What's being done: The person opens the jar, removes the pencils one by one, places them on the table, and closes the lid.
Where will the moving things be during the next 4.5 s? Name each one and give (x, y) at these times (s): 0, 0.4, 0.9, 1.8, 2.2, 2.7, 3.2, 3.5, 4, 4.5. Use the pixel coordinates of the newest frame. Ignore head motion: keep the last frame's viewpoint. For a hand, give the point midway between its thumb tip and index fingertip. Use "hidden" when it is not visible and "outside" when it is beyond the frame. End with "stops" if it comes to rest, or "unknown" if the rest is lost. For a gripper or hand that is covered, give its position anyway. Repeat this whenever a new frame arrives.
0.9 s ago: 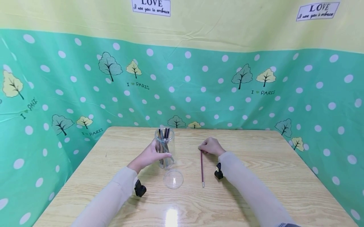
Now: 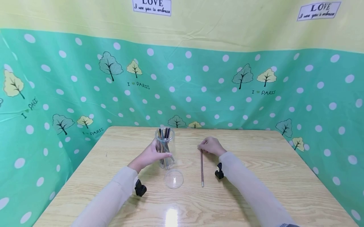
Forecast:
right hand: (198, 147) (197, 142) (191, 136) (172, 135) (165, 141) (161, 141) (160, 141) (161, 141) (161, 138) (165, 127)

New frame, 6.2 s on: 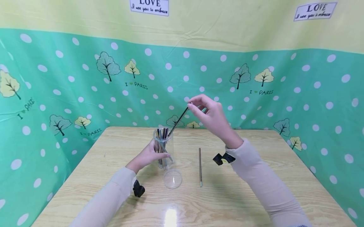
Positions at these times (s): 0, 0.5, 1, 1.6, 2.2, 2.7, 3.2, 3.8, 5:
black striped pencil: (178, 122) (183, 117) (189, 118) (191, 130) (200, 142) (204, 158) (203, 166) stops
right hand: (187, 105) (192, 103) (197, 102) (200, 109) (202, 121) (203, 137) (202, 146) (201, 150) (199, 150)

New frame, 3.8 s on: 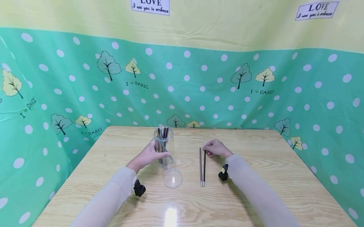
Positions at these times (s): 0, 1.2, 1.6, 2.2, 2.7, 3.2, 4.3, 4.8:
right hand: (202, 149) (199, 150) (199, 149) (200, 141) (191, 135) (180, 131) (155, 138) (154, 138)

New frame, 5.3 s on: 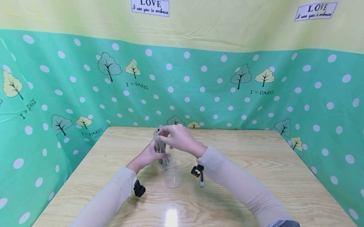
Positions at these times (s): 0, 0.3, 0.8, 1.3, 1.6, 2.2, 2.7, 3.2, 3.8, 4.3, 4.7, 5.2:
teal pencil: hidden hidden (164, 145) (168, 136) (171, 128) (178, 121) (185, 115) (195, 123) (204, 136) (206, 149) (206, 160) (206, 167)
right hand: (154, 138) (157, 134) (160, 127) (166, 119) (172, 111) (185, 102) (193, 98) (200, 101) (204, 111) (204, 125) (204, 137) (204, 146)

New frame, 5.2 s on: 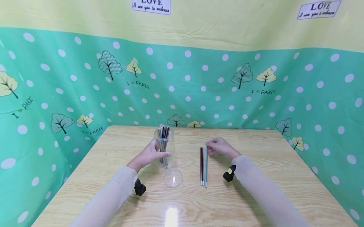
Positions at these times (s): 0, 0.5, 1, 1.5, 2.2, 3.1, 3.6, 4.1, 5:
right hand: (205, 145) (204, 148) (202, 148) (202, 149) (202, 146) (186, 131) (173, 128) (165, 127) (165, 128)

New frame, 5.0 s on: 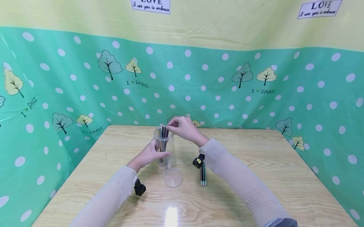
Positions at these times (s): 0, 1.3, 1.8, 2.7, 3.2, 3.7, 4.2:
dark blue pencil: (167, 145) (171, 133) (174, 127) (187, 112) (195, 115) (204, 125) (207, 138)
right hand: (165, 128) (175, 114) (180, 108) (199, 95) (206, 96) (210, 101) (209, 111)

